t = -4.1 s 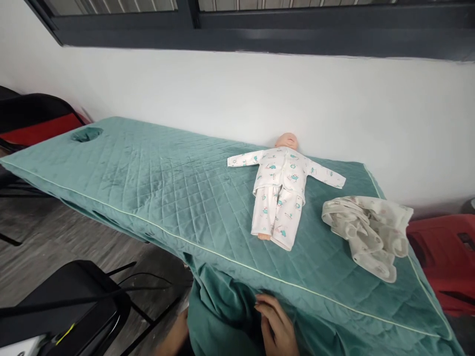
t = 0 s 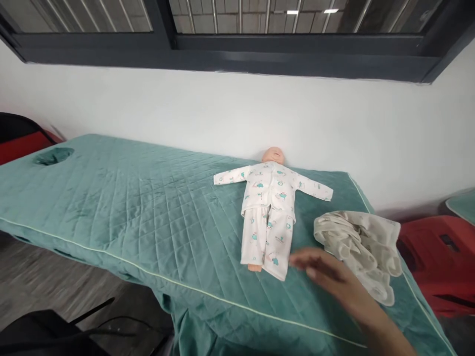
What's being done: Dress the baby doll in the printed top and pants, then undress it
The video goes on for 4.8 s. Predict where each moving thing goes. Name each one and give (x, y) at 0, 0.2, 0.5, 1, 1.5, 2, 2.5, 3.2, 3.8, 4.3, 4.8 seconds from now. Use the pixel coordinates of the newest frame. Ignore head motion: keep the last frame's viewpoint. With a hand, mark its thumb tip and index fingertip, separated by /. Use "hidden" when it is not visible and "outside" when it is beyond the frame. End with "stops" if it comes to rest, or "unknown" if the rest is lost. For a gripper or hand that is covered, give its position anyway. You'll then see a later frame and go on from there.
right hand: (310, 270)/(295, 261) (279, 190)/(276, 183) (272, 171)/(274, 164) (273, 172)/(273, 167) (272, 172)/(272, 166) (272, 173)/(272, 167) (272, 173)/(274, 165) (271, 173)/(272, 165) (272, 172)/(273, 167) (276, 171)/(278, 166) (276, 181)/(275, 176)

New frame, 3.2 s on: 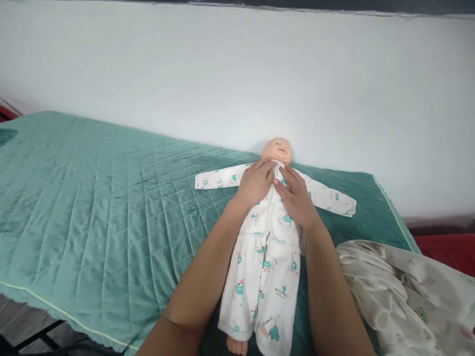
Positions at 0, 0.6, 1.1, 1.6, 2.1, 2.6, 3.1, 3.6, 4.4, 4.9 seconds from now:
left hand: (271, 170)/(280, 166) (271, 170)/(280, 165) (271, 172)/(284, 169) (272, 183)/(280, 184) (275, 185)/(279, 184) (279, 185)/(280, 189) (275, 198)/(275, 206) (269, 208)/(274, 207) (273, 209)/(273, 209) (275, 213)/(277, 209)
right hand: (274, 181)/(276, 167) (277, 180)/(277, 170) (282, 178)/(284, 169) (282, 196)/(281, 187) (279, 204)/(277, 187) (279, 205)/(282, 189) (279, 208)/(285, 191) (276, 209)/(284, 190) (278, 207)/(283, 193) (279, 204)/(282, 204)

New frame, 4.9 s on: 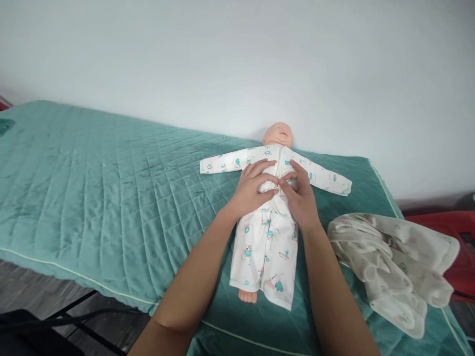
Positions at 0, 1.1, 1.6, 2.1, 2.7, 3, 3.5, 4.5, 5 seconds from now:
white printed baby top: (276, 174) (274, 170) (276, 168) (295, 171) (299, 172) (311, 183) (306, 171) (309, 170) (306, 193)
left hand: (277, 190)/(279, 186) (273, 187)/(270, 186) (261, 171)/(256, 175) (236, 167)/(231, 166) (243, 169)/(241, 172) (222, 170)/(224, 165) (245, 165)/(247, 154) (229, 159)/(239, 150) (240, 162)/(247, 153)
right hand: (281, 182)/(283, 181) (302, 175)/(307, 179) (296, 176)/(299, 180) (303, 176)/(308, 173) (298, 180)/(300, 175) (326, 183)/(332, 178) (302, 180)/(310, 171) (317, 185)/(318, 176) (304, 171)/(297, 156)

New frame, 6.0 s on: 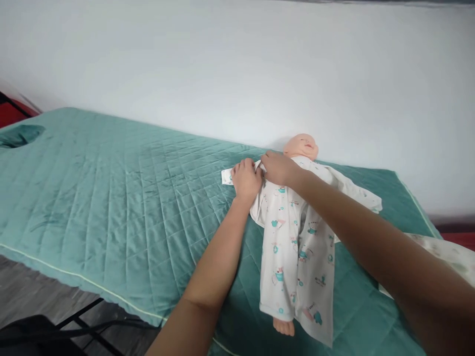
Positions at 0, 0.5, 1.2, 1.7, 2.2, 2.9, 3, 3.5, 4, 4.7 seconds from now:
baby doll: (297, 199) (298, 202) (317, 202) (308, 204) (304, 206) (303, 202) (303, 202) (297, 202) (288, 199) (285, 197)
white printed baby top: (260, 201) (258, 203) (267, 202) (265, 201) (266, 208) (366, 198) (376, 199) (381, 222) (374, 216) (373, 210)
left hand: (256, 168)/(254, 166) (254, 167)/(254, 168) (243, 170)/(245, 168) (244, 172)/(242, 167) (252, 175)/(253, 170) (256, 179)/(257, 162) (263, 178)/(268, 162) (339, 185)/(335, 188) (334, 181)/(331, 178) (330, 178)/(330, 174)
right hand: (265, 171)/(262, 167) (262, 174)/(263, 169) (283, 166)/(281, 160) (269, 170)/(269, 166) (262, 173)/(259, 166) (339, 185)/(337, 176) (345, 186)/(342, 177) (342, 184)/(337, 179) (348, 184)/(342, 181) (348, 183)/(342, 181)

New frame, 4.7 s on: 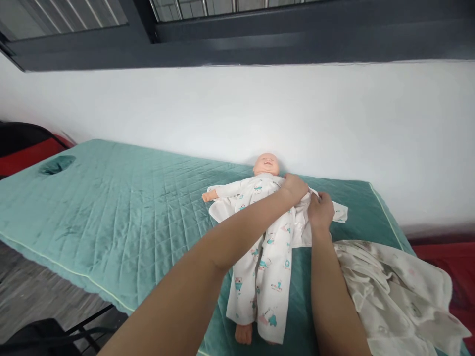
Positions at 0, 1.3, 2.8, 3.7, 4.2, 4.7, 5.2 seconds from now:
baby doll: (263, 209) (254, 215) (266, 203) stops
white printed baby pants: (262, 257) (262, 257) (258, 245) (261, 258) (257, 263) (255, 270) (257, 280)
left hand: (299, 191)/(301, 188) (287, 198)/(286, 189) (260, 178)/(259, 176) (265, 195)/(262, 201) (267, 203)/(258, 209) (257, 205)/(251, 212) (248, 226)/(246, 234)
right hand: (315, 195)/(314, 193) (319, 191)/(321, 185) (284, 189)/(285, 194) (288, 188)/(288, 196) (269, 197)/(271, 207) (280, 199)/(281, 216) (279, 210)/(292, 227)

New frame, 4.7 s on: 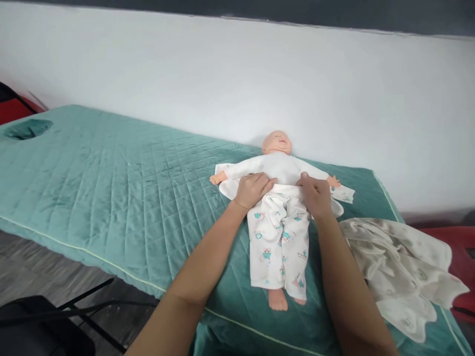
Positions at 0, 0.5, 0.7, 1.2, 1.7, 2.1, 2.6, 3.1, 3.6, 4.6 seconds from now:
white printed baby pants: (279, 238) (281, 245) (281, 245) (280, 245) (280, 245) (280, 242) (278, 244) (278, 248) (275, 251) (276, 263)
left hand: (275, 180)/(266, 188) (266, 199)/(261, 209) (275, 208)/(264, 202) (274, 207)/(265, 200) (272, 205)/(264, 200) (269, 196)/(264, 192) (268, 200)/(263, 204) (270, 224)/(261, 219) (268, 219)/(261, 219) (280, 298)/(273, 249)
right hand: (302, 173)/(299, 191) (299, 185)/(310, 202) (300, 187)/(310, 203) (303, 202)/(312, 221) (304, 213)/(306, 223) (299, 221)/(304, 214) (288, 222)/(300, 223) (293, 221)/(301, 227) (289, 241)/(296, 247) (288, 264)/(294, 269)

